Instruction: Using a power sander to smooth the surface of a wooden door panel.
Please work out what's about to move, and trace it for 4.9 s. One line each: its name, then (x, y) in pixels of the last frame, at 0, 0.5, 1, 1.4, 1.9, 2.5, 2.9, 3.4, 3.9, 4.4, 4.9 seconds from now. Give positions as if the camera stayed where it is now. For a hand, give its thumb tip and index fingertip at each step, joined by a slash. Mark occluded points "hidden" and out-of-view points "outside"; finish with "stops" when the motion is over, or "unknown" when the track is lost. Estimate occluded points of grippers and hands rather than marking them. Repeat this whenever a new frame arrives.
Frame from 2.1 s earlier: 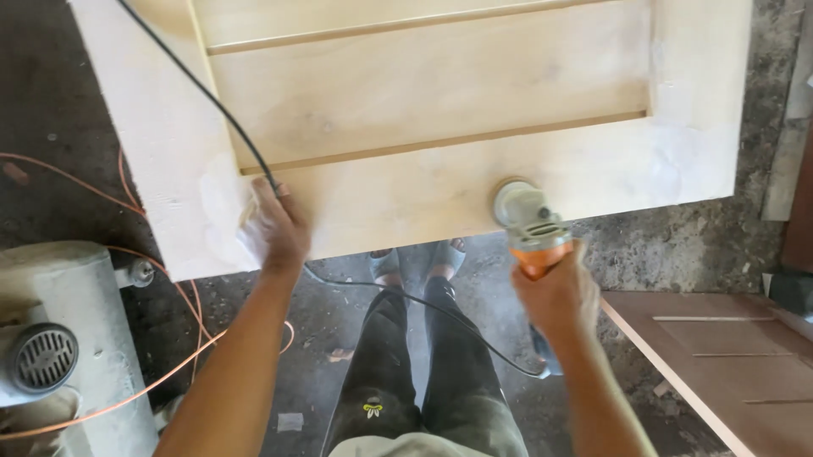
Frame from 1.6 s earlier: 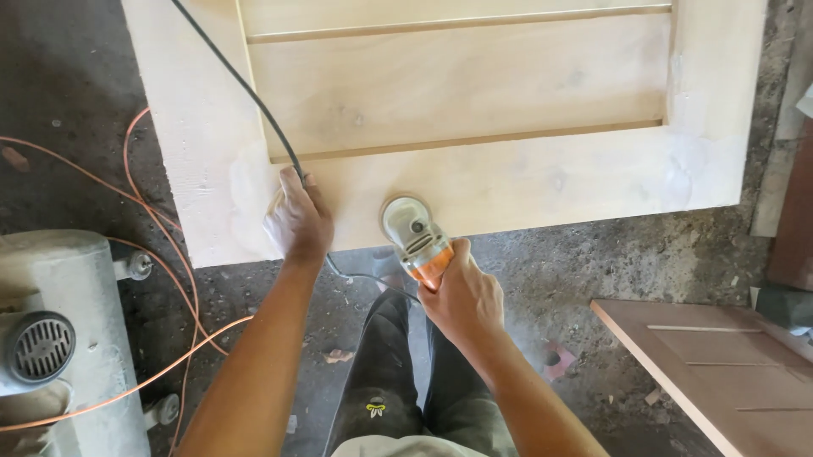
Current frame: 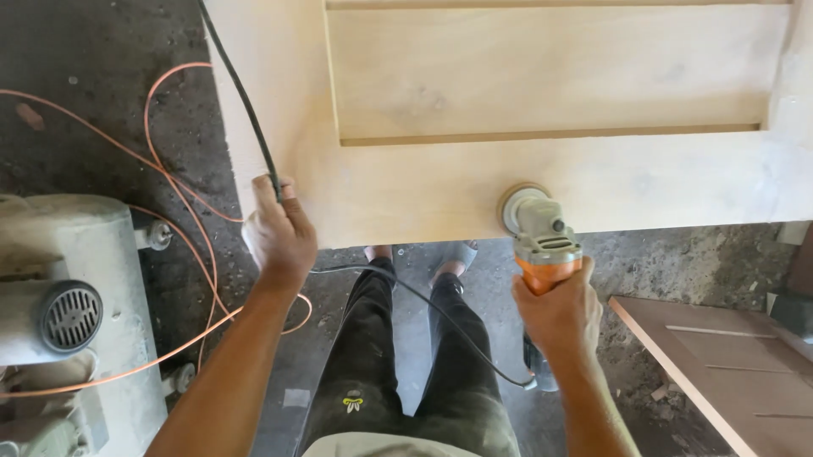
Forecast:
orange and grey power sander: (547, 267) (408, 270) (462, 285) (545, 283) (423, 249) (591, 256) (766, 254) (777, 222) (758, 207) (730, 211) (745, 208)
black power cord: (315, 270) (269, 266) (276, 266) (279, 270) (284, 273) (288, 272) (367, 216) (332, 194) (354, 195) (362, 190) (363, 188)
left hand: (287, 183)/(285, 180) (222, 194)/(230, 195) (232, 161)/(237, 161) (244, 158)/(242, 157) (254, 154)/(251, 155) (247, 158)/(239, 165) (337, 108)/(324, 119) (281, 114)/(259, 109) (295, 125)/(261, 114) (308, 117)/(273, 110) (301, 111)/(269, 105)
right hand: (519, 281)/(575, 265) (400, 288)/(434, 265) (445, 299)/(485, 273) (517, 297)/(566, 280) (416, 266)/(458, 242) (566, 270)/(611, 257) (724, 257)/(779, 263) (735, 226)/(789, 229) (716, 216)/(774, 214) (698, 223)/(752, 222) (708, 217)/(763, 213)

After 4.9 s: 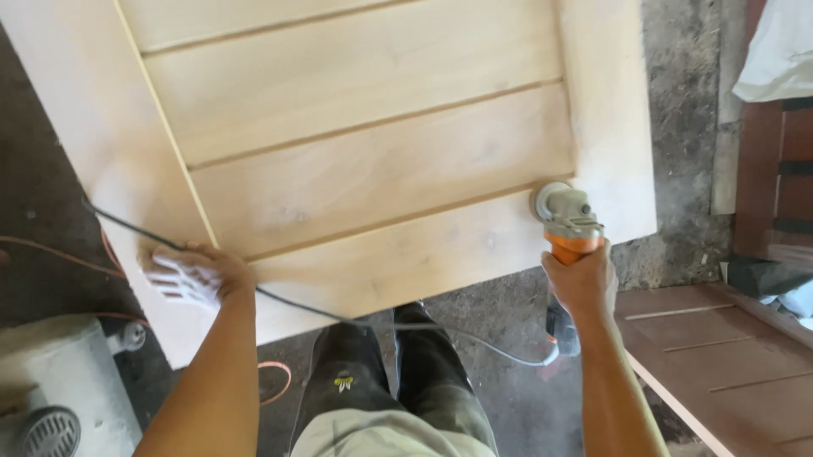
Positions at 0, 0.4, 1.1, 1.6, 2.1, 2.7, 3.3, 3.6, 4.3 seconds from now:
orange and grey power sander: (573, 244) (466, 270) (324, 317) (285, 303) (304, 306) (369, 295) (462, 273) (510, 260) (621, 254)
black power cord: (260, 289) (265, 283) (186, 363) (184, 369) (186, 365) (193, 359) (207, 350) (228, 328) (246, 322)
left hand: (189, 245)/(159, 248) (191, 239)/(158, 249) (161, 279)/(159, 272) (155, 280)/(151, 269) (154, 278)/(153, 271) (156, 278)/(156, 276) (158, 279)/(159, 275) (171, 285)/(165, 273) (180, 273)/(172, 272)
right hand: (545, 257)/(590, 244) (444, 287)/(482, 269) (324, 340)/(340, 305) (291, 325)/(307, 292) (308, 323)/(321, 293) (366, 314)/(385, 282) (453, 288)/(476, 264) (496, 278)/(524, 256) (586, 268)/(633, 257)

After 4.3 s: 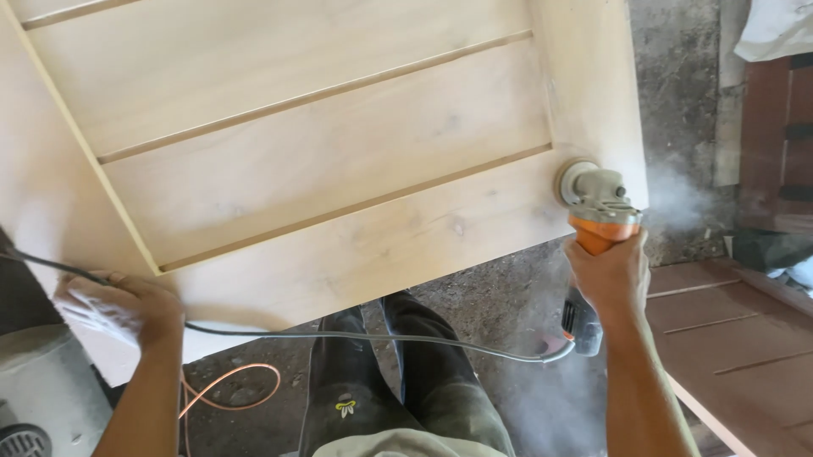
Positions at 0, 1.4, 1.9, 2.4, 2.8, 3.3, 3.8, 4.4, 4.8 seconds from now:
orange and grey power sander: (603, 231) (289, 359) (480, 302) (531, 263) (508, 287) (590, 261) (423, 315) (276, 339) (211, 325)
black power cord: (191, 326) (137, 379) (182, 350) (177, 346) (178, 345) (175, 347) (183, 348) (116, 389) (120, 385)
left hand: (106, 276)/(97, 276) (90, 290)/(80, 277) (111, 288)/(93, 285) (108, 281)/(82, 279) (109, 282)/(86, 281) (103, 287)/(92, 287) (123, 280)/(83, 277) (85, 300)/(69, 287) (78, 303)/(79, 297)
right hand: (565, 249)/(618, 233) (291, 379)/(309, 347) (458, 317)/(499, 297) (509, 277)/(558, 262) (487, 302)/(529, 281) (553, 272)/(609, 262) (402, 329)/(448, 307) (274, 362)/(293, 326) (225, 350)/(242, 311)

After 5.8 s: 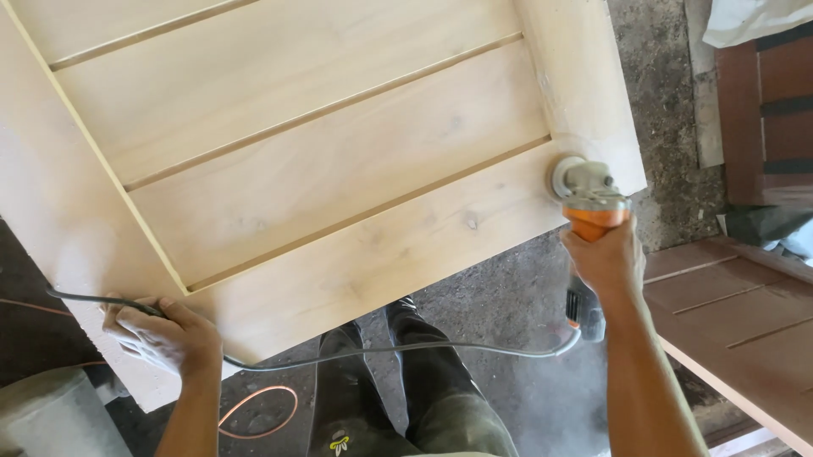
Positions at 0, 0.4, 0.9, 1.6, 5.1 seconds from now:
orange and grey power sander: (594, 221) (514, 275) (325, 333) outside outside
black power cord: (230, 361) (235, 364) (156, 395) outside outside
left hand: (167, 304)/(130, 301) (179, 302)/(141, 302) (97, 355)/(78, 346) outside outside
right hand: (559, 240)/(614, 218) (486, 293)/(530, 270) (263, 396)/(294, 358) outside unknown

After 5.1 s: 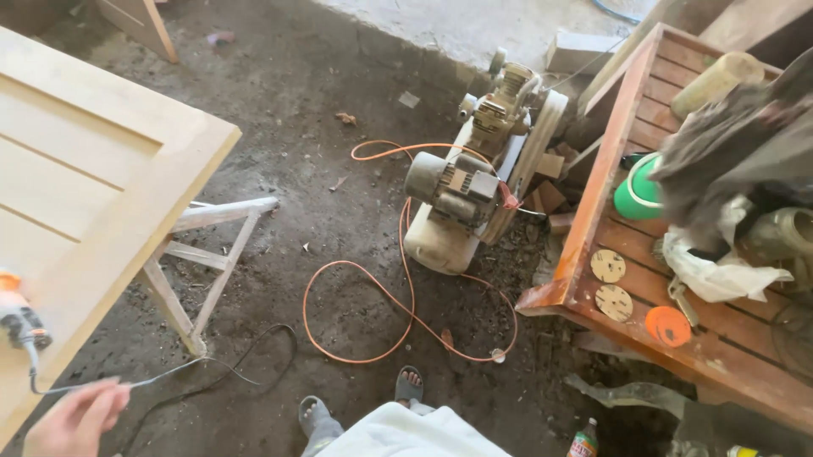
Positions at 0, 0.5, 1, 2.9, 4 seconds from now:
black power cord: (159, 376) (59, 425) stops
brown cloth: hidden hidden (283, 296) (62, 356) (238, 374)
left hand: (107, 392)/(113, 388) (312, 370)/(319, 324) (157, 329)/(192, 306) outside (243, 321)/(231, 287)

